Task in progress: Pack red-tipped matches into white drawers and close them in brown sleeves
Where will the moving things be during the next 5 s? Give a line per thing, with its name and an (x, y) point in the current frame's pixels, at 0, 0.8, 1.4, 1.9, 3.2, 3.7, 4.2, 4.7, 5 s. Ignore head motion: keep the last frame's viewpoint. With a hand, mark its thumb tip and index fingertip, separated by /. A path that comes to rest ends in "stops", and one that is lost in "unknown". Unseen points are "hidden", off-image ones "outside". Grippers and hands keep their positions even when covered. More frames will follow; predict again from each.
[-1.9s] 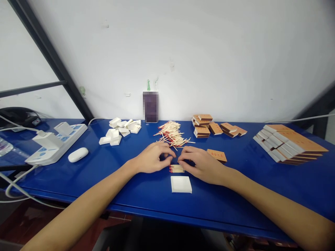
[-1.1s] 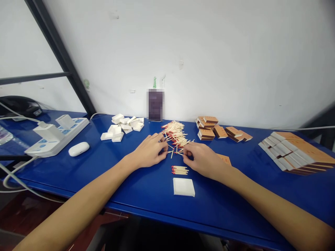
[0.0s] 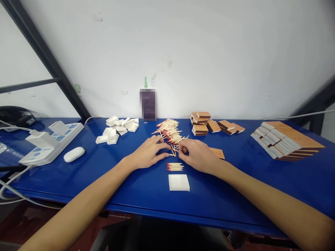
left hand: (170, 155)/(172, 150) (170, 155)/(169, 156) (160, 150)/(167, 153) (163, 149)/(174, 151) (159, 151)/(163, 153) (164, 157)/(162, 151) (164, 151)/(161, 150) (154, 142)/(161, 143) (154, 141)/(162, 142)
right hand: (181, 151)/(183, 154) (179, 153)/(179, 157) (180, 156)/(181, 159) (182, 144)/(182, 144) (176, 153)/(175, 156) (175, 154)/(175, 157) (174, 155)/(175, 157) (176, 156)/(175, 158) (181, 152)/(177, 154)

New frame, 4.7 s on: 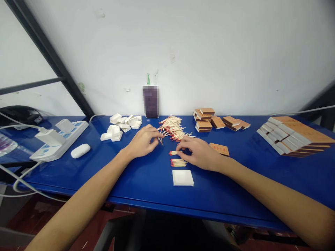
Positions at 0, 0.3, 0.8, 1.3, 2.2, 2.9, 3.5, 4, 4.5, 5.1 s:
brown matchbox sleeve: (220, 149) (220, 149) (220, 149) (220, 149) (212, 149) (207, 142) stops
left hand: (157, 139)/(164, 139) (157, 137)/(165, 138) (172, 148)/(175, 147) (171, 145)/(174, 145) (172, 145)/(171, 143) (161, 139)/(168, 138) (164, 145)/(169, 146) (164, 144)/(167, 143) (173, 146)/(173, 147) (160, 140)/(161, 140)
right hand: (179, 152)/(178, 154) (184, 148)/(180, 150) (186, 143)/(184, 144) (182, 146)/(181, 149) (207, 152)/(204, 142) (181, 149)/(176, 151) (180, 149)/(174, 151) (181, 150)/(176, 154) (181, 150)/(173, 151) (180, 148)/(175, 150)

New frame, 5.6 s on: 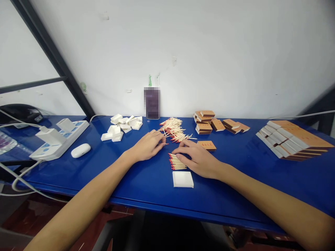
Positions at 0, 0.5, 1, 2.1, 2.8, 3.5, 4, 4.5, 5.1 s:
left hand: (165, 143)/(164, 145) (160, 139)/(166, 143) (163, 140)/(171, 140) (166, 147)/(169, 147) (168, 148)/(171, 148) (173, 155)/(175, 154) (165, 145)/(172, 144) (166, 149)/(175, 151) (167, 147)/(173, 147)
right hand: (178, 153)/(171, 154) (191, 140)/(190, 137) (193, 138)/(192, 140) (180, 147)/(179, 151) (177, 149)/(173, 151) (188, 141)/(187, 142) (181, 145)/(179, 147) (188, 143)/(187, 144) (182, 147)/(181, 150)

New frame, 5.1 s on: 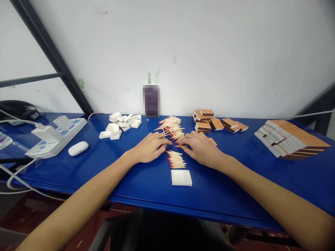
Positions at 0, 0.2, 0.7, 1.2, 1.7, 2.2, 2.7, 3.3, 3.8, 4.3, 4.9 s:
right hand: (181, 146)/(180, 148) (178, 144)/(175, 146) (186, 142)/(181, 140) (185, 143)/(180, 141) (183, 144)/(180, 144) (182, 148)/(173, 148) (185, 145)/(182, 145) (178, 147)/(178, 151) (186, 140)/(182, 139) stops

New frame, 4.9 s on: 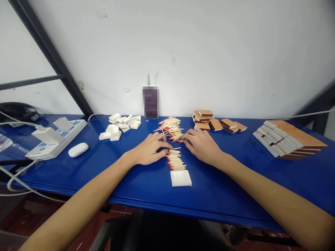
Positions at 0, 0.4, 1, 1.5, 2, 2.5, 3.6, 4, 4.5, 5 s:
left hand: (168, 150)/(174, 151) (168, 151)/(174, 151) (167, 151)/(174, 151) (163, 151)/(172, 146) (165, 153)/(173, 146) (167, 150)/(172, 144) (168, 150)/(171, 143) (174, 168)/(170, 150) (172, 161)/(169, 153) (173, 161)/(170, 155)
right hand: (185, 141)/(184, 141) (185, 141)/(185, 143) (183, 143)/(183, 146) (181, 147)/(174, 149) (182, 146)/(175, 148) (179, 154)/(171, 147) (176, 167)/(169, 150) (174, 163)/(169, 152) (175, 158)/(170, 155) (174, 158)/(169, 157)

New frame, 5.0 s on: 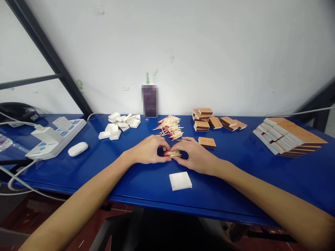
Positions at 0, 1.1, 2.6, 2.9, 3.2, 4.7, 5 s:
white matchbox drawer: (181, 181) (177, 168) (172, 169) (174, 169) (177, 166) (176, 163) (176, 162)
small bunch of red-tipped matches: (172, 154) (180, 149) (176, 164) (177, 167) (178, 164) (176, 162) (176, 161)
left hand: (172, 160)/(170, 154) (173, 173)/(172, 164) (172, 184)/(167, 164) (172, 182)/(170, 167) (171, 176)/(173, 163) (170, 169)/(179, 161) (171, 168)/(177, 159)
right hand: (174, 157)/(169, 155) (177, 154)/(174, 152) (180, 166)/(174, 168) (179, 170)/(175, 171) (177, 169)/(174, 168) (184, 159)/(182, 161) (185, 158)/(184, 160)

